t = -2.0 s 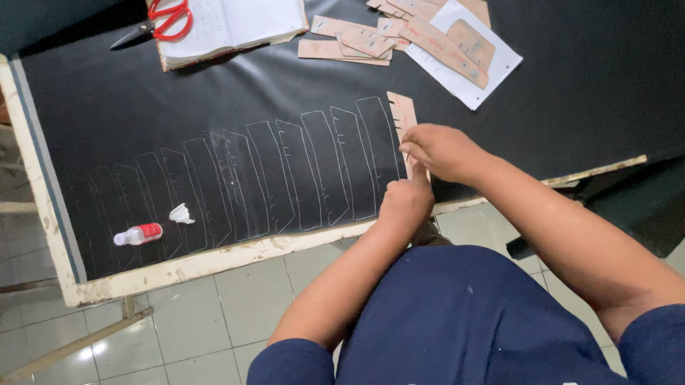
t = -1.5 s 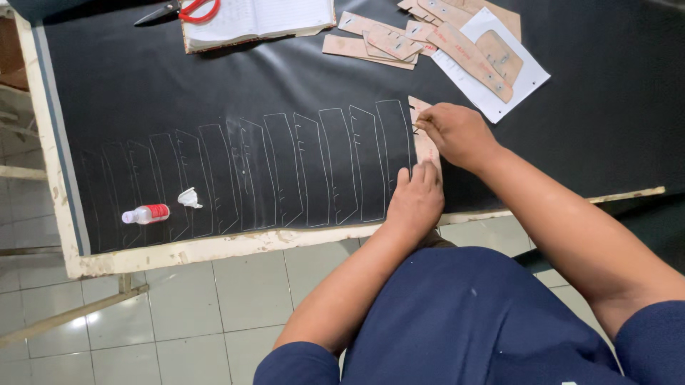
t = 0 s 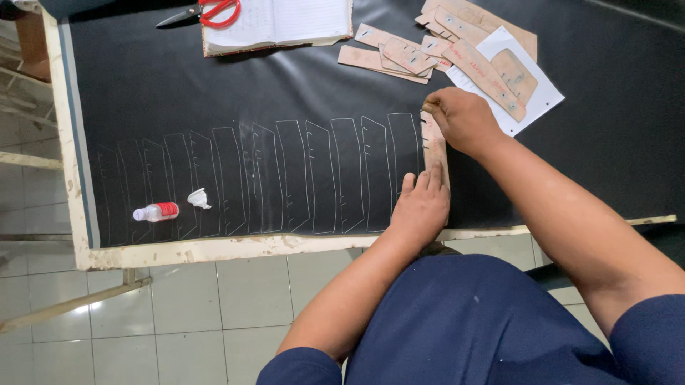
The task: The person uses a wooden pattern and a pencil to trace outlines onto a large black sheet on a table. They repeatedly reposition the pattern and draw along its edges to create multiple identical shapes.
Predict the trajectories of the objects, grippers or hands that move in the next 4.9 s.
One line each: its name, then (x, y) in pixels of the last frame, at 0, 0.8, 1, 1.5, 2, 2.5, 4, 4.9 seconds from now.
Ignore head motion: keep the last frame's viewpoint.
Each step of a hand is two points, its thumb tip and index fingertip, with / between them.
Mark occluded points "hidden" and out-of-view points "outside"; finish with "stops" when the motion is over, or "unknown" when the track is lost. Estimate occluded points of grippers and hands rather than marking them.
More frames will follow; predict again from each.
notched wooden tracing pattern: (435, 155) (441, 164) (441, 168) (441, 173) (440, 175) (436, 169) (497, 169) (484, 166)
short yellowish pencil: (427, 107) (457, 136) (462, 193) (461, 231) (439, 236) (436, 190) (528, 179) hidden
left hand: (441, 198)/(439, 186) (431, 195)/(441, 176) (435, 207)/(440, 177) (433, 209)/(438, 175) (430, 208)/(432, 187) (420, 186)/(428, 183) (482, 213)/(474, 163) (474, 212)/(473, 169)
right hand: (427, 108)/(429, 105) (458, 138)/(459, 135) (464, 196)/(464, 192) (462, 236)/(463, 231) (440, 241)/(439, 236) (438, 192)/(439, 188) (514, 187)/(512, 188) (498, 219)/(497, 182)

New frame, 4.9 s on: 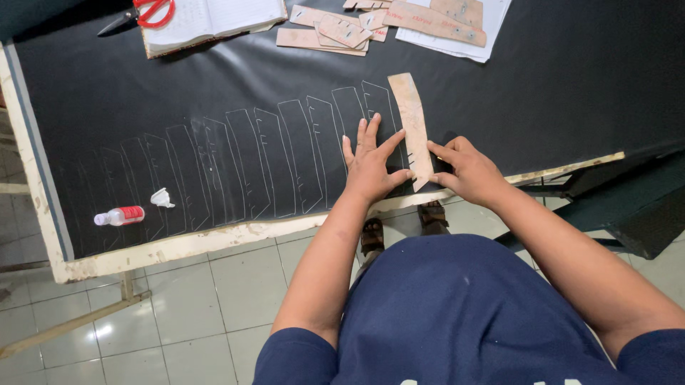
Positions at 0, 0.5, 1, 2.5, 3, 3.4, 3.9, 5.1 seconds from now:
notched wooden tracing pattern: (413, 130) (413, 129) (414, 129) (401, 126) (401, 118) (404, 121) (406, 123) (407, 127)
short yellowish pencil: hidden hidden hidden (379, 74) (396, 62) (418, 112) (430, 169) (411, 176)
left hand: (411, 177)/(403, 134) (411, 177)/(402, 133) (411, 176)/(404, 131) (414, 163)/(408, 156) (411, 164)/(407, 153) (406, 165)/(409, 152) (397, 159)/(405, 155) (398, 157)/(408, 155)
right hand: (433, 180)/(429, 144) (432, 179)/(428, 143) (431, 178)/(429, 144) (376, 73)/(379, 70) (393, 59)/(397, 57) (419, 114)/(420, 109) (430, 171)/(431, 168) (412, 178)/(411, 175)

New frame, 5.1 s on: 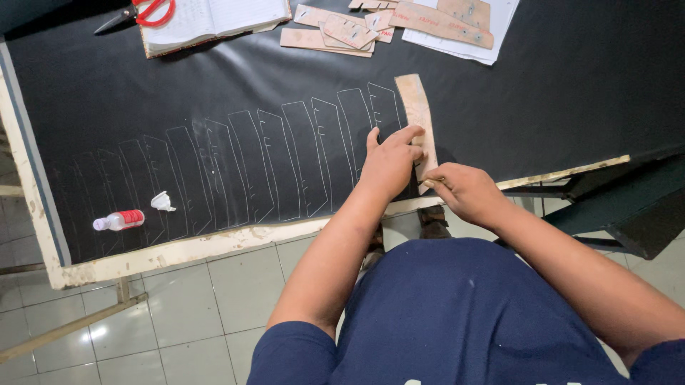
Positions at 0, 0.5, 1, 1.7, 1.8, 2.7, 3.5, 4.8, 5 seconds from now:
notched wooden tracing pattern: (423, 130) (423, 130) (422, 127) (466, 114) (502, 144) (462, 130) stops
short yellowish pencil: (427, 181) (425, 160) (420, 155) (490, 170) (499, 172) (494, 160) (492, 164) hidden hidden
left hand: (413, 160)/(423, 158) (408, 158)/(418, 163) (400, 154)/(418, 153) (435, 156)/(435, 148) (440, 150)/(444, 144) (457, 171)/(451, 128) (457, 170)/(452, 128) (460, 172)/(467, 160) (469, 173)/(464, 149)
right hand: (429, 183)/(427, 179) (426, 164)/(425, 159) (421, 157)/(421, 153) (473, 162)/(455, 169) (495, 148)/(476, 166) (480, 163)/(481, 147) (477, 169)/(478, 146) (485, 148)/(480, 139) (484, 128)/(482, 126)

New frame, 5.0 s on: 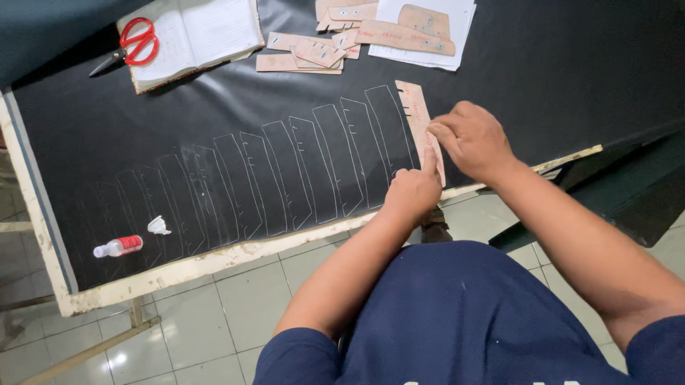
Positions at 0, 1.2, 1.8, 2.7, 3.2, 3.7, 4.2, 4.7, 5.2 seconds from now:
short yellowish pencil: hidden (405, 105) (397, 90) (398, 71) (425, 104) (450, 182) (433, 191) (421, 159) (451, 144)
left hand: (434, 176)/(428, 153) (419, 163)/(423, 134) (416, 163)/(419, 140) (416, 168)/(421, 155) (412, 166)/(423, 147) (413, 167)/(424, 143) (411, 168)/(425, 145) (410, 155)/(423, 146) (422, 157)/(412, 149)
right hand: (435, 133)/(435, 131) (406, 105)/(408, 104) (397, 90)/(399, 89) (397, 69)/(399, 71) (426, 102)/(428, 99) (452, 183)/(451, 181) (436, 195)/(433, 190) (423, 163)/(424, 158) (458, 154)/(446, 160)

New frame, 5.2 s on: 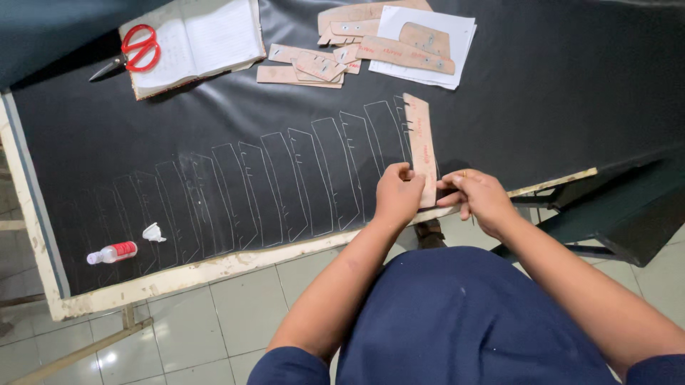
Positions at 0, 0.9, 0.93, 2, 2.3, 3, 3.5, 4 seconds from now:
notched wooden tracing pattern: (422, 150) (459, 138) (460, 138) (447, 139) stops
short yellowish pencil: (449, 166) (498, 141) (499, 140) (489, 144) (485, 131) (477, 101) hidden hidden
white paper stack topped with pattern pieces: (423, 47) (423, 47) (423, 47) (423, 47) (418, 45) (416, 24) stops
left hand: (421, 177)/(411, 168) (467, 165)/(455, 123) (467, 165)/(455, 123) (445, 170)/(433, 126) (444, 167)/(434, 126) (450, 165)/(437, 120) (453, 190)/(442, 144) (454, 190)/(444, 146)
right hand: (456, 176)/(444, 181) (482, 150)/(485, 145) (482, 148)/(485, 143) (478, 151)/(478, 136) (451, 94)/(447, 83) (470, 106)/(465, 94) (478, 186)/(474, 157) (476, 185)/(472, 158)

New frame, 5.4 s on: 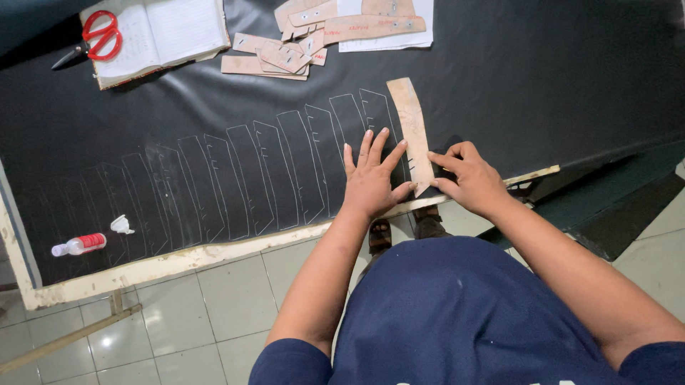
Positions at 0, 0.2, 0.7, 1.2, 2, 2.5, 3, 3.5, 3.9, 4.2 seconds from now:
short yellowish pencil: hidden hidden hidden hidden (380, 76) (406, 76) (435, 177) (431, 188) (418, 201) (419, 190)
left hand: (413, 187)/(404, 143) (409, 186)/(415, 157) (422, 186)/(409, 152) (422, 179)/(409, 155) (417, 170)/(413, 154) (413, 172)/(414, 157) (404, 175)/(411, 165) (400, 178)/(410, 170) (399, 171)/(412, 166) (400, 169)/(412, 165)
right hand: (434, 183)/(431, 157) (435, 179)/(432, 158) (399, 140)/(402, 139) (392, 134)/(396, 131) (379, 75)/(382, 73) (406, 75)/(407, 72) (435, 179)/(436, 175) (430, 192)/(431, 187) (418, 205)/(418, 200) (419, 196)/(416, 190)

